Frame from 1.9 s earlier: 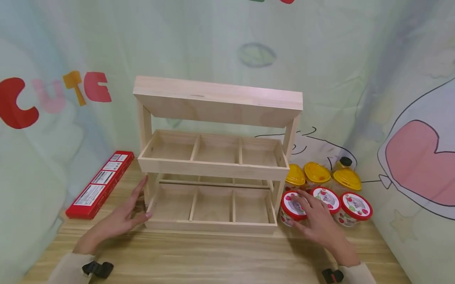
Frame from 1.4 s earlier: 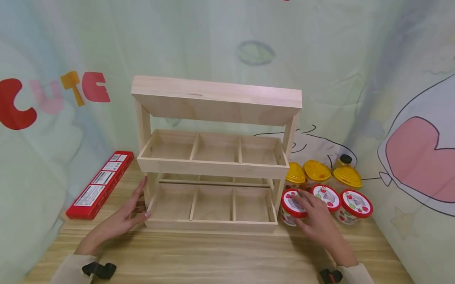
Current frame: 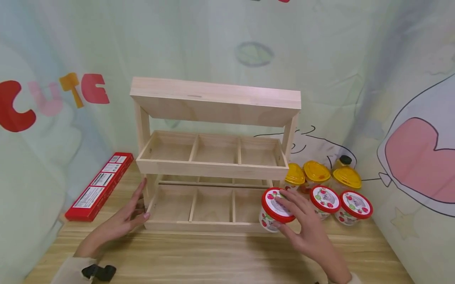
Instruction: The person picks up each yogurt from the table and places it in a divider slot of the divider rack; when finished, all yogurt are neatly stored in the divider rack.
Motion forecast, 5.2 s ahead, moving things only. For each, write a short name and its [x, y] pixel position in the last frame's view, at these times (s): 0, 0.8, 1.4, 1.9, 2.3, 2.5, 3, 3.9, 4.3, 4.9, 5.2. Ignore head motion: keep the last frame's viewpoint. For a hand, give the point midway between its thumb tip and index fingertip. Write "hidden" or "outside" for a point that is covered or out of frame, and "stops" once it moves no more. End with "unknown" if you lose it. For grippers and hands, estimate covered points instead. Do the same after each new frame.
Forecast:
yogurt cup with red lid: [277, 210] [241, 203] [224, 199] [209, 196] [195, 196] [188, 196] [177, 196] [170, 204] stops
right hand: [265, 211] [231, 204] [213, 200] [200, 196] [185, 196] [179, 196] [168, 196] [162, 207] [163, 210] [185, 204] [203, 203]

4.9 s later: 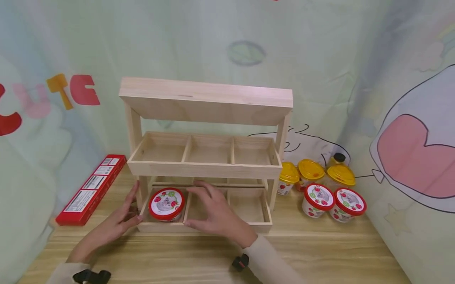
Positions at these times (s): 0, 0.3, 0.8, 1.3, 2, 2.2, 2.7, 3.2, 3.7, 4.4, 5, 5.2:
yogurt cup with red lid: [317, 201] [317, 201] [317, 201] [317, 201] [317, 201] [317, 201] [317, 201] [317, 200] [314, 201] [311, 201] [307, 200] [304, 201]
right hand: [179, 205] [197, 204] [224, 207] [247, 207] [284, 196] [289, 194] [295, 191] [299, 192] [295, 197] [296, 196] [292, 196] [288, 197]

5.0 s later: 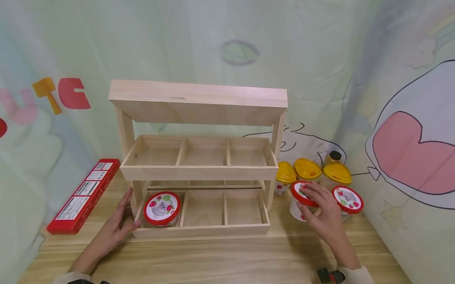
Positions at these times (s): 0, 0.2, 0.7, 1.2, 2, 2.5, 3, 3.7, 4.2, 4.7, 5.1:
yogurt cup with red lid: [304, 200] [301, 202] [291, 204] [274, 206] [243, 203] [222, 201] [208, 203] [203, 205] stops
right hand: [289, 196] [286, 197] [276, 200] [261, 201] [229, 198] [209, 200] [196, 203] [190, 212] [192, 213] [209, 205] [229, 205]

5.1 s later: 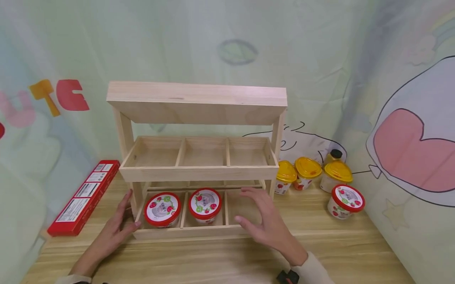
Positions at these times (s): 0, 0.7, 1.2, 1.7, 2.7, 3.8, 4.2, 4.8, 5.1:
yogurt cup with red lid: [346, 202] [346, 202] [346, 202] [345, 202] [344, 203] [313, 190] [298, 192] [283, 198] [277, 201]
right hand: [229, 205] [283, 197] [315, 193] [331, 194] [329, 195] [301, 189] [287, 193] [272, 200] [265, 203]

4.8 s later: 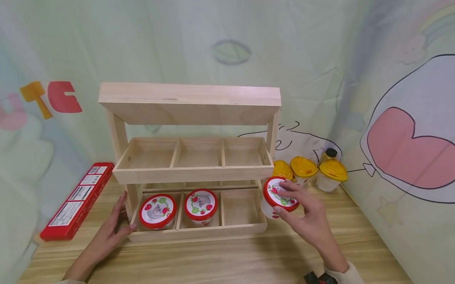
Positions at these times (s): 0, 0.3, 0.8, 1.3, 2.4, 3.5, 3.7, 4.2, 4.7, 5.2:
yogurt cup with red lid: [279, 198] [273, 201] [264, 203] [250, 203] [243, 207] stops
right hand: [267, 200] [261, 203] [252, 205] [237, 204] [231, 214] [258, 195] [262, 192] [271, 183] [271, 178] [269, 175]

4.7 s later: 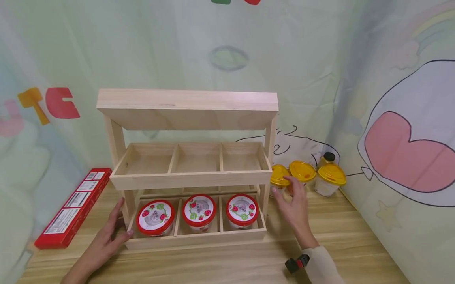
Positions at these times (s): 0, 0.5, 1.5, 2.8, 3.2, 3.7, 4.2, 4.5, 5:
yogurt cup with yellow lid: [278, 181] [278, 181] [278, 181] [290, 168] [297, 163] [300, 159] [298, 153] [293, 150] [277, 147]
right hand: [269, 182] [267, 179] [266, 182] [284, 167] [291, 161] [295, 157] [294, 150] [289, 148] [273, 146]

